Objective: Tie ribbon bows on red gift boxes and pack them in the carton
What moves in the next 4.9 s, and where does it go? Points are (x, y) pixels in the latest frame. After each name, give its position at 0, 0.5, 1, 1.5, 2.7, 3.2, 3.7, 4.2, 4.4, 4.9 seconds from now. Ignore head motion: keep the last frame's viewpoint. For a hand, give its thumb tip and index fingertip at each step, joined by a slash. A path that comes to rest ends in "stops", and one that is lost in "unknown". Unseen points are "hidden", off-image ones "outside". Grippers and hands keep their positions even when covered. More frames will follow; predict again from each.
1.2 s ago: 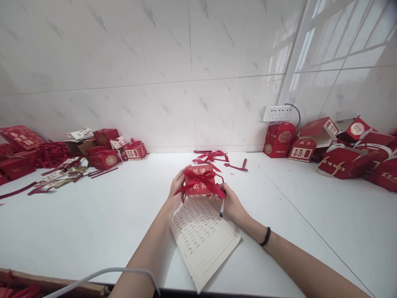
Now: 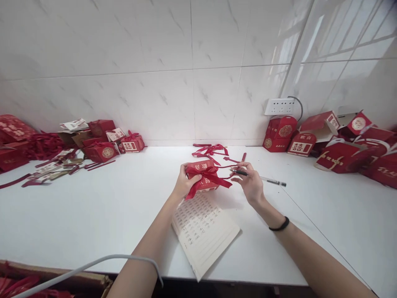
red gift box with ribbon bow: (202, 176) (203, 176) (205, 178) (209, 176) (209, 179) (207, 178) (210, 181) (213, 181) stops
black and clear pen: (261, 178) (247, 177) (228, 173) (228, 173) (228, 173) (228, 173) hidden hidden hidden hidden
left hand: (202, 176)/(193, 167) (203, 175)/(194, 166) (206, 176)/(195, 167) (211, 177)/(197, 167) (211, 177)/(198, 167) (209, 176)/(197, 167) (211, 178)/(200, 166) (208, 177)/(196, 164) (207, 177)/(197, 169) (201, 174)/(200, 179)
right hand: (245, 170)/(239, 168) (241, 168)/(243, 170) (218, 188)/(219, 185) (203, 193)/(198, 196) (223, 184)/(224, 186) (220, 186)/(229, 190) (223, 179)/(223, 170) (222, 179)/(221, 177) (221, 179)/(219, 174) (223, 174)/(226, 181)

